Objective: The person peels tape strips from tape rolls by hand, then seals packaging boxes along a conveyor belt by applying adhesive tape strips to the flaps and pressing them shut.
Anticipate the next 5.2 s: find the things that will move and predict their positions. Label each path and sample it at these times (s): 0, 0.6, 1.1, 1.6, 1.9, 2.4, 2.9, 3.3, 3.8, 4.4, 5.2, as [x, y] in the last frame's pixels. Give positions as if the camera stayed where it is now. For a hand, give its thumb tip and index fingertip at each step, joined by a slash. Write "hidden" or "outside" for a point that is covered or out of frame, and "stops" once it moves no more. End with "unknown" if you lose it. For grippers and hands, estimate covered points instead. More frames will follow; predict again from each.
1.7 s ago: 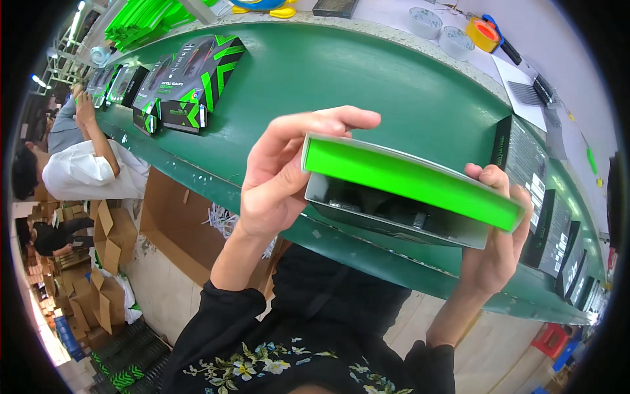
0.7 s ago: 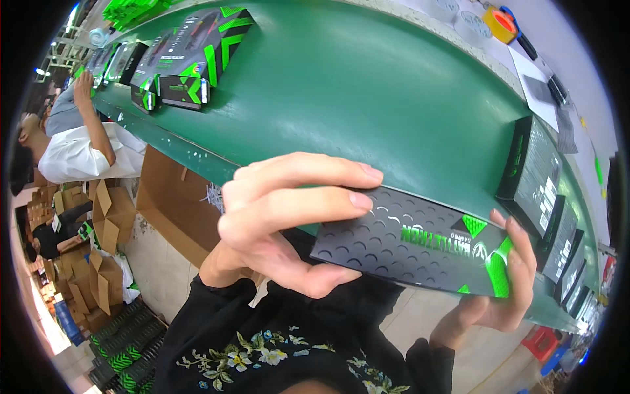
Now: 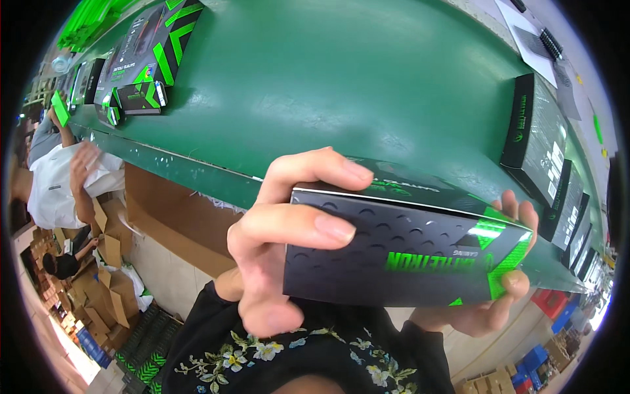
black and green gaming mouse box: [404, 246] [432, 186] [463, 148] [507, 137] stops
black and green gaming mouse box: [156, 54] [156, 54] [156, 54] [174, 48] [200, 53] [334, 97] [330, 100] [331, 99] [338, 105] [338, 102] [360, 108]
white tape backing strip: hidden hidden hidden hidden [266, 68] [413, 166] [404, 177] [405, 176] hidden hidden hidden
white tape backing strip: hidden hidden hidden hidden [157, 123] [157, 123] [260, 165] [264, 166] [268, 165] [265, 171] hidden
left hand: [299, 329]/[327, 234] [429, 259]/[299, 56] [313, 139]/[239, 64] [162, 115]/[166, 74] [221, 109]/[231, 74] [300, 194]/[295, 145] [255, 159]/[252, 147] [255, 154]/[252, 149] [259, 155]/[254, 147] [253, 161]/[251, 157] [215, 193]/[219, 165]
right hand: [509, 321]/[501, 279] [472, 248]/[532, 137] [565, 167]/[568, 129] [445, 162]/[450, 120] [416, 171]/[416, 130] [418, 163]/[422, 145] [413, 171]/[421, 165] [416, 180]/[423, 174] [267, 280]/[257, 266] [309, 314]/[298, 300] [424, 216]/[452, 169]

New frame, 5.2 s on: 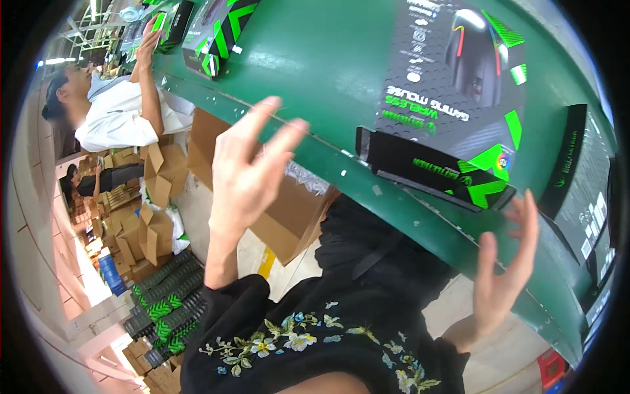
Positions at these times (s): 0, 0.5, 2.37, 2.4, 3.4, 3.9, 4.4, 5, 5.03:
black and green gaming mouse box: [453, 103] [482, 122] [557, 215] [558, 217] [568, 227] [560, 227] [571, 214] [563, 208] [562, 201]
left hand: [285, 156]/[297, 128] [403, 188]/[435, 170] [460, 175]/[507, 201] [464, 194]/[510, 208] [520, 261]/[575, 143] [496, 258]/[557, 177] [552, 257]/[569, 194] [357, 95]/outside [314, 88]/[269, 11]
right hand: [490, 235]/[529, 194] [490, 253]/[520, 205] unknown

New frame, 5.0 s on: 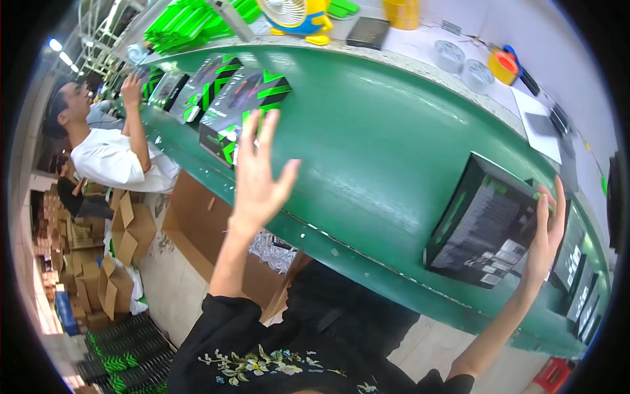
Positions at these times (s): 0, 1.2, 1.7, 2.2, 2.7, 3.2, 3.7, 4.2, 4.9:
black and green gaming mouse box: [482, 223] [495, 206] stops
black and green gaming mouse box: [242, 106] [380, 165] [387, 165] [381, 164] [384, 164] [385, 169] [385, 169] [406, 170] [387, 159]
white tape backing strip: hidden [416, 246] [421, 231] [417, 225] [420, 243] [263, 288] hidden hidden hidden
white tape backing strip: hidden [319, 189] [322, 187] [317, 188] [321, 186] [278, 184] hidden hidden hidden
left hand: [289, 168]/[272, 114] [375, 240]/[395, 220] [321, 188]/[329, 171] [316, 207]/[320, 174] [313, 204]/[312, 193] [265, 201]/[264, 199] [248, 208]/[255, 187] [334, 201]/[369, 192] [277, 118]/[297, 80]
right hand: [543, 198]/[557, 177] [426, 228]/[435, 212] [429, 228]/[435, 222] [426, 219]/[433, 216] [426, 256]/[432, 251] [273, 286]/[271, 275] [375, 280]/[379, 250] [430, 244]/[456, 212] [502, 172]/[497, 133]

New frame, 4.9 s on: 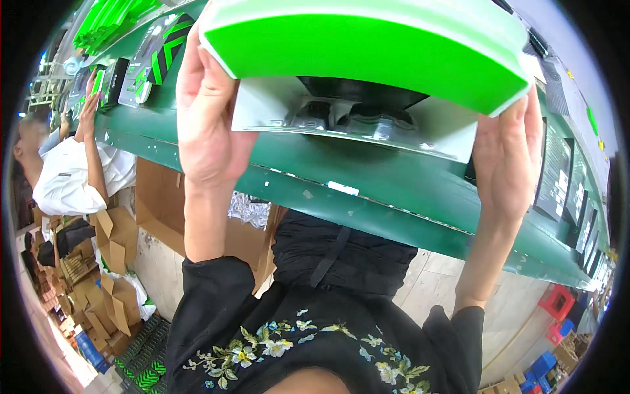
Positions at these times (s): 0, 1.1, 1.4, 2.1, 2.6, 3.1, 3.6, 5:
black and green gaming mouse box: [359, 84] [371, 103] [376, 101] [399, 123] [402, 123] [414, 108] [471, 124] [471, 124]
black and green gaming mouse box: [157, 57] [157, 57] [157, 57] [157, 57] [157, 57] [157, 57] [174, 48] [318, 90]
left hand: [195, 64]/[216, 13] [292, 151]/[285, 97] [316, 119]/[297, 64] [287, 174]/[307, 90] [305, 135]/[321, 76] [398, 116]/[299, 14] [153, 115]/[143, 82] [260, 131]/[256, 126]
right hand: [514, 96]/[498, 50] [458, 166]/[463, 106] [454, 143]/[470, 93] [497, 185]/[474, 126] [504, 164]/[501, 99] [475, 127]/[514, 76] [475, 120]/[494, 83] [393, 147]/[397, 142]

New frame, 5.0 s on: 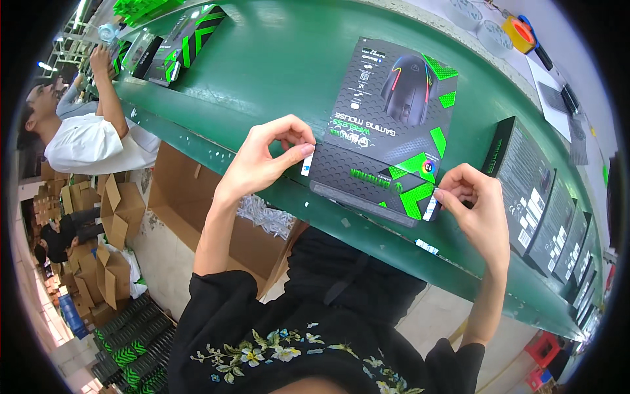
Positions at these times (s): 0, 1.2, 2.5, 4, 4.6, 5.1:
black and green gaming mouse box: [387, 126] [419, 155] [483, 209] [501, 243] [502, 232] [497, 215]
left hand: [313, 151]/[310, 144] [258, 188]/[258, 165] [377, 158]/[429, 137] [372, 270]/[411, 205] [443, 253]/[448, 176] [371, 133]/[352, 43]
right hand: [440, 194]/[445, 190] [430, 263]/[445, 235] [551, 249]/[548, 188] [526, 298]/[520, 249] [523, 265]/[544, 202] [554, 213]/[569, 166]

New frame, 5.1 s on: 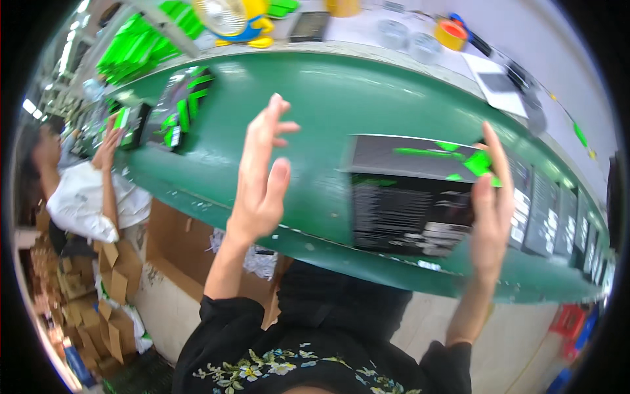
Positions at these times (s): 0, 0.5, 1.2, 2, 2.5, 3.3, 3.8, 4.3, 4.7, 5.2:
black and green gaming mouse box: [418, 195] [458, 164] hidden hidden hidden [433, 173] stops
black and green gaming mouse box: [182, 105] [181, 105] [310, 145] [311, 152] [313, 155] [332, 159] [336, 154] [352, 156] [351, 172] [354, 180]
left hand: [285, 158]/[265, 99] [168, 148]/[164, 128] [325, 240]/[330, 193] [257, 186]/[254, 181] [251, 199]/[245, 195] [260, 207]/[275, 181] [283, 204]/[305, 185] [243, 148]/[268, 105] [278, 176]/[282, 158] [292, 217]/[301, 179]
right hand: [475, 171]/[490, 125] [385, 204]/[395, 185] [381, 210]/[379, 182] [372, 192]/[377, 186] [376, 209]/[378, 201] [386, 230]/[399, 192] [380, 232]/[388, 182] [457, 173]/[452, 128] [446, 192]/[435, 160] [420, 231]/[425, 171]

